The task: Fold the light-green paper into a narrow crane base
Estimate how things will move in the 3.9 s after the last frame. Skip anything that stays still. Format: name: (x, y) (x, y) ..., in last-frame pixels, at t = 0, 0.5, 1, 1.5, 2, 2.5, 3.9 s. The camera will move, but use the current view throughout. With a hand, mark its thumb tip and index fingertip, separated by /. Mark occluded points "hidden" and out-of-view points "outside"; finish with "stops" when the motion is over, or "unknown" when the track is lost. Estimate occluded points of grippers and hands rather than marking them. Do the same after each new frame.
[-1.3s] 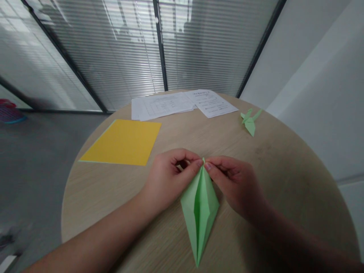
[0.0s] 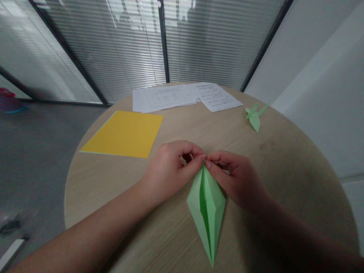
light-green diamond-folded paper: (206, 202) (210, 194) (220, 193) (222, 204) (221, 202) (222, 201) (219, 203)
left hand: (201, 157)/(203, 163) (196, 153)/(199, 160) (206, 181)/(214, 166) (215, 198)/(224, 188) (215, 200)/(224, 183) (215, 198)/(229, 184) (214, 198)/(227, 191)
right hand: (205, 165)/(198, 167) (211, 157)/(205, 160) (219, 162)/(214, 149) (239, 176)/(239, 181) (238, 204)/(224, 193) (236, 198)/(226, 194) (233, 173)/(224, 165)

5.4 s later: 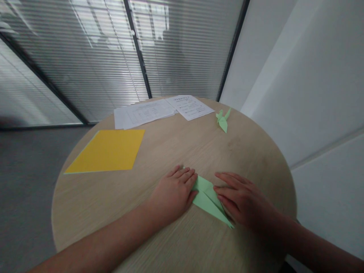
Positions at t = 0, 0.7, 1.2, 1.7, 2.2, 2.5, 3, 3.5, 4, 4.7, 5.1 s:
light-green diamond-folded paper: (204, 194) (199, 189) (199, 188) (198, 188) (196, 183) (197, 180) (202, 184) stops
left hand: (196, 190)/(198, 177) (192, 190)/(198, 180) (192, 190)/(198, 181) (191, 190)/(198, 180) (191, 184)/(198, 179) (186, 175)/(187, 172) (194, 189)/(196, 185) (197, 189)/(201, 176) (197, 193)/(199, 182) (205, 231)/(197, 231) outside/(196, 265)
right hand: (222, 195)/(213, 193) (205, 185)/(197, 178) (214, 188)/(204, 184) (234, 191)/(224, 193) (243, 185)/(232, 183) (219, 202)/(207, 190) (210, 184)/(202, 181) (206, 177)/(202, 163) (204, 179)/(195, 168) stops

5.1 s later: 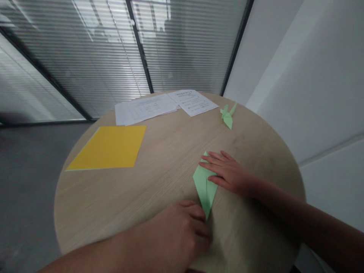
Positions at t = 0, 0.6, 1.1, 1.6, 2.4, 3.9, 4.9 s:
light-green diamond-folded paper: (206, 182) (208, 180) (208, 181) (207, 180) (206, 178) (192, 149) (187, 155)
left hand: outside/(200, 267) (199, 198)/(204, 182) (200, 196)/(204, 183) (202, 199)/(204, 184) (202, 196)/(203, 184) (181, 144)/(178, 132) (187, 154)/(186, 152)
right hand: (209, 177)/(199, 165) (207, 175)/(197, 169) (209, 162)/(200, 159) (208, 158)/(204, 149) (207, 157)/(204, 146) (193, 139)/(190, 135) (187, 152)/(192, 147)

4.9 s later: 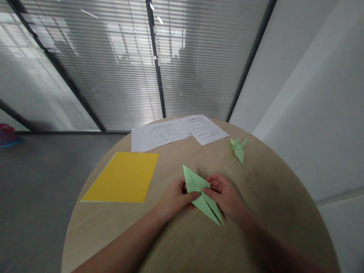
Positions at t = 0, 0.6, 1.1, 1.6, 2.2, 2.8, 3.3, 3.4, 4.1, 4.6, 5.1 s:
light-green diamond-folded paper: (201, 193) (196, 193) (202, 197) (202, 202) (203, 202) (205, 202) (203, 202) (204, 201) (209, 205) (209, 206) (211, 207)
left hand: (203, 195)/(200, 189) (198, 186)/(197, 193) (191, 182)/(186, 164) (198, 203)/(199, 190) (196, 197)/(200, 193) (197, 194)/(199, 191) (196, 194)/(198, 192) (195, 194)/(198, 191) (204, 199)/(205, 201) (205, 202)/(206, 203) (209, 209)/(207, 205)
right hand: (201, 191)/(206, 184) (199, 199)/(205, 189) (204, 197)/(199, 184) (206, 195)/(198, 186) (208, 199)/(206, 193) (207, 194)/(210, 195) (206, 193)/(207, 194) (208, 193)/(208, 195) (212, 196)/(210, 201) (215, 198)/(209, 201) (215, 202)/(210, 204)

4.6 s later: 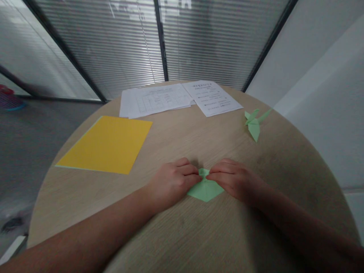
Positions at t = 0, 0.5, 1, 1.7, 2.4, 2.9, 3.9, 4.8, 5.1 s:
light-green diamond-folded paper: (205, 186) (207, 187) (206, 187) (206, 187) (207, 188) (207, 187) (208, 186) (206, 186) (208, 193)
left hand: (199, 181)/(201, 182) (203, 189)/(202, 185) (203, 188)/(201, 188) (203, 188)/(202, 188) (204, 189)/(206, 184) (204, 189)/(202, 189) (202, 188)/(201, 188) (199, 205)/(199, 196) (209, 229)/(210, 218)
right hand: (213, 178)/(205, 180) (212, 182)/(206, 183) (212, 183)/(205, 185) (214, 180)/(206, 182) (213, 181)/(208, 182) (213, 181)/(208, 183) (221, 179)/(221, 185) (214, 182)/(208, 179) (208, 175)/(208, 172)

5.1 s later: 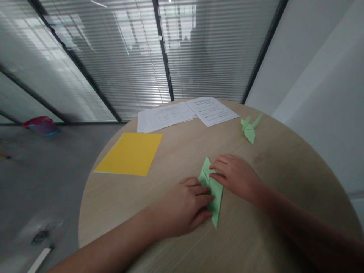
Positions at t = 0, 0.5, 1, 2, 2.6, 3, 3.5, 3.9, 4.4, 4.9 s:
light-green diamond-folded paper: (212, 189) (211, 188) (208, 185) (208, 187) (204, 188) (206, 191) stops
left hand: (213, 217)/(213, 209) (205, 206)/(214, 197) (202, 215)/(210, 197) (197, 193)/(199, 190) (193, 192)/(200, 177) (198, 191)/(204, 179) (199, 190)/(203, 190) (199, 191)/(201, 193) (202, 191)/(206, 188) (204, 192)/(207, 190)
right hand: (211, 175)/(211, 172) (217, 187)/(214, 174) (216, 187)/(214, 178) (209, 183)/(204, 176) (211, 185)/(203, 175) (209, 182)/(208, 179) (209, 180)/(209, 183) (210, 183)/(208, 186) (211, 188)/(208, 194) (212, 188)/(210, 195)

